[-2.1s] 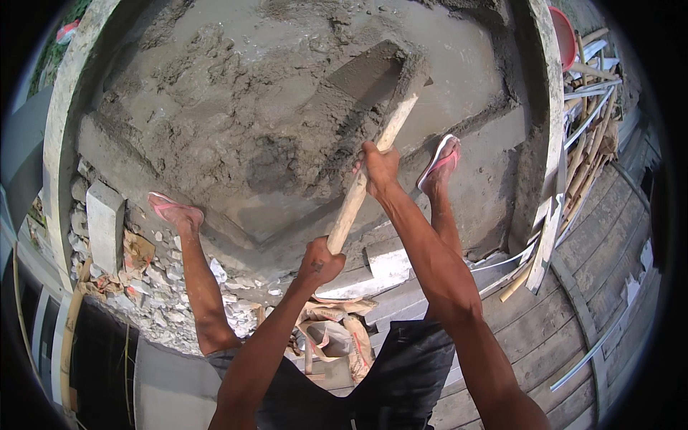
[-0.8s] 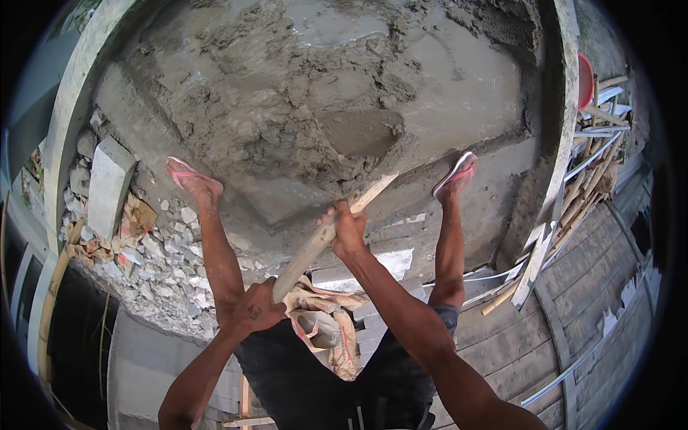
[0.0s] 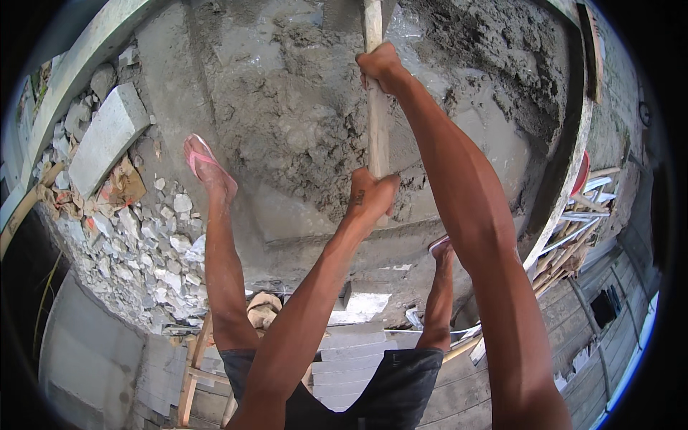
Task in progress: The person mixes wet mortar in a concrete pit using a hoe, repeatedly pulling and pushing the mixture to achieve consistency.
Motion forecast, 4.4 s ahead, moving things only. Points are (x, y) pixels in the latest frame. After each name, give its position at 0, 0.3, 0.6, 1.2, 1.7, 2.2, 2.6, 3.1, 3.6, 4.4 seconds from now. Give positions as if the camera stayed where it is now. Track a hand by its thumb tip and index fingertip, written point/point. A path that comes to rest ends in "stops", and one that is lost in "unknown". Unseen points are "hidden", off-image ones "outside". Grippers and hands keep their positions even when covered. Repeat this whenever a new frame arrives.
wooden-handled hoe: (373, 32) (373, 163) (374, 91) (349, 127) (426, 204) (387, 204) (359, 258) (481, 174) (422, 195) (379, 208)
left hand: (388, 186)/(385, 191) (370, 303)/(365, 301) (347, 261)/(343, 255) (372, 269)/(369, 270) (353, 298)/(348, 287) (311, 303)/(303, 290) (222, 314)/(217, 299) (413, 272)/(405, 264) (366, 288)/(352, 279) (318, 326)/(310, 315)
right hand: (354, 61)/(374, 56) (358, 191)/(373, 177) (335, 130)/(355, 117) (343, 154)/(353, 147) (383, 214)/(386, 215) (363, 203)/(364, 205) (319, 248)/(321, 247) (456, 175)/(462, 176) (401, 197)/(400, 200) (350, 217)/(352, 217)

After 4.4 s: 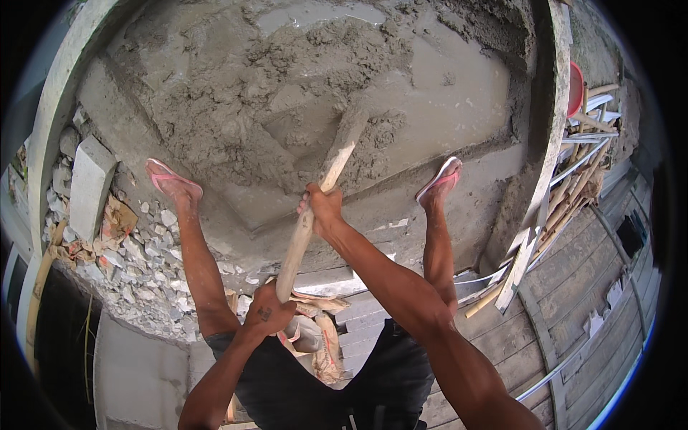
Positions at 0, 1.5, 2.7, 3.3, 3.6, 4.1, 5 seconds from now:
wooden-handled hoe: (333, 170) (296, 250) (279, 116) (302, 233) (295, 213) (197, 58) (335, 195)
left hand: (289, 303)/(284, 293) (181, 297)/(180, 285) (343, 243)/(344, 249) (199, 297)/(201, 282) (219, 315)/(221, 298) (239, 209)/(242, 197) (344, 312)/(336, 302)
right hand: (306, 187)/(311, 185) (259, 244)/(263, 242) (292, 134)/(299, 134) (260, 237)/(264, 234) (262, 215)/(264, 213) (201, 83)/(220, 64) (306, 236)/(311, 229)

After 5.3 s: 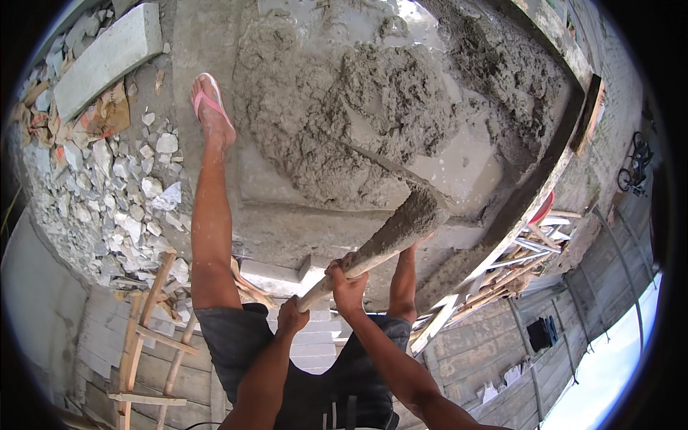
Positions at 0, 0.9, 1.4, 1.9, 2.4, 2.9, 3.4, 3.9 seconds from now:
wooden-handled hoe: (378, 247) outside (321, 89) (381, 142) (271, 43) (291, 156) (368, 203) (374, 262)
left hand: (308, 307)/(302, 302) (242, 120)/(239, 126) (347, 230)/(343, 228) (334, 266)/(326, 256) (256, 185)/(254, 189) (342, 264)/(341, 267) (336, 318)/(327, 305) (302, 319)/(296, 315)
right hand: (334, 261)/(338, 261) (265, 14)/(288, 9) (308, 119)/(317, 115) (340, 166)/(347, 160) (254, 73)/(280, 67) (292, 178)/(301, 172) (341, 233)/(348, 223) (340, 268)/(346, 268)

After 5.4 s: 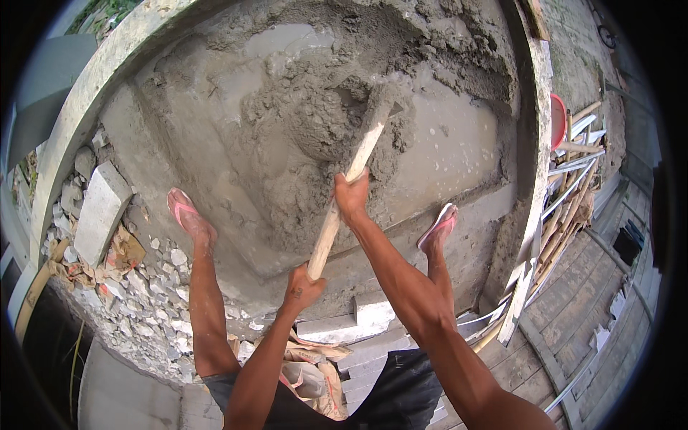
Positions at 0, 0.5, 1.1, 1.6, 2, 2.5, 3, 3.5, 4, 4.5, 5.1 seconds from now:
wooden-handled hoe: (361, 157) (455, 88) (391, 94) (364, 188) (382, 13) (352, 64) (346, 205) (445, 35) (397, 91) (372, 245) (464, 87)
left hand: (319, 280)/(315, 271) (388, 197)/(384, 187) (361, 215)/(355, 221) (327, 303)/(325, 290) (355, 129)/(350, 131) (337, 193)/(331, 198) (316, 320)/(311, 310) (402, 157)/(398, 150) (378, 210)/(372, 211) (320, 333)/(316, 320) (418, 173)/(408, 171)
right hand: (333, 176)/(343, 171) (429, 95)/(437, 94) (371, 106)/(373, 112) (342, 209)/(350, 199) (363, 27)/(373, 32) (338, 81)/(342, 87) (324, 236)/(333, 228) (420, 47)/(424, 52) (378, 103)/(385, 107) (342, 264)/(344, 260) (440, 85)/(440, 92)

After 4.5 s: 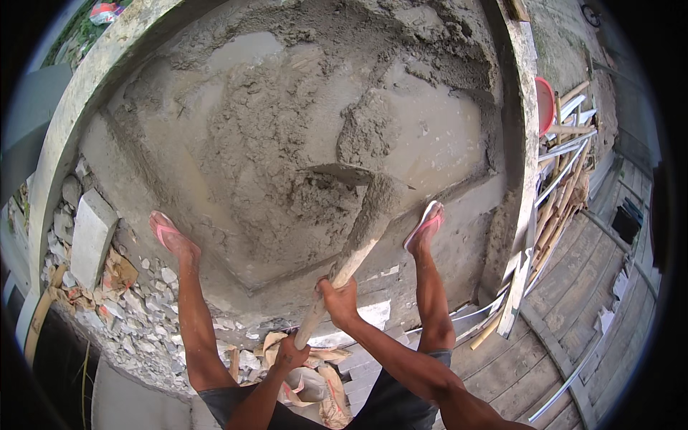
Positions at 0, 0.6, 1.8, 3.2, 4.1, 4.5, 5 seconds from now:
wooden-handled hoe: (357, 253) (446, 79) (478, 139) (298, 211) (255, 49) (240, 26) (278, 132)
left hand: (310, 342)/(306, 329) (400, 176)/(391, 174) (451, 228)/(446, 231) (312, 368)/(309, 363) (223, 119)/(222, 118) (218, 153)/(220, 152) (300, 278)/(296, 273)
right hand: (324, 275)/(326, 271) (420, 79)/(421, 86) (459, 143)/(460, 147) (278, 246)/(289, 234) (269, 11)/(293, 9) (239, 39)/(247, 44) (258, 166)/(268, 159)

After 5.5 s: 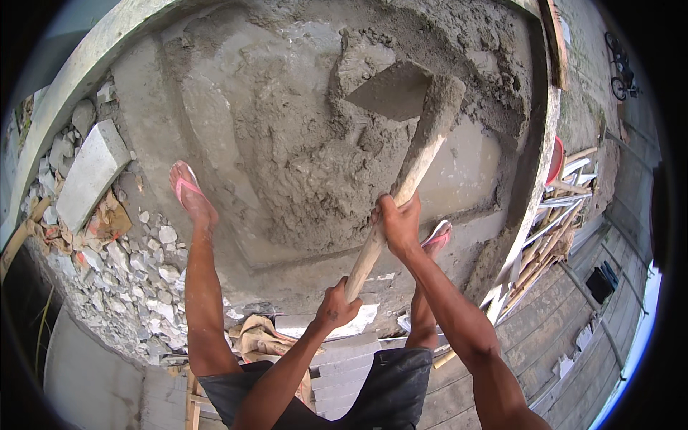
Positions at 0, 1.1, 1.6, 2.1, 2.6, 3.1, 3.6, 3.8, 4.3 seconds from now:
wooden-handled hoe: (414, 172) (352, 262) (469, 144) (416, 202) (374, 300) (437, 215) (449, 228) (421, 241) (364, 307)
left hand: (366, 294)/(362, 277) (233, 337)/(231, 320) (410, 250)/(405, 239) (376, 299)/(361, 290) (228, 331)/(227, 313) (389, 315)/(380, 304) (406, 290)/(394, 281) (356, 311)/(343, 295) (219, 353)/(222, 332)
right hand: (394, 191)/(403, 186) (314, 256)/(316, 255) (445, 145)/(453, 146) (395, 208)/(395, 211) (339, 283)/(342, 283) (415, 219)/(416, 221) (428, 221)/(427, 223) (396, 235)/(396, 238) (332, 292)/(334, 291)

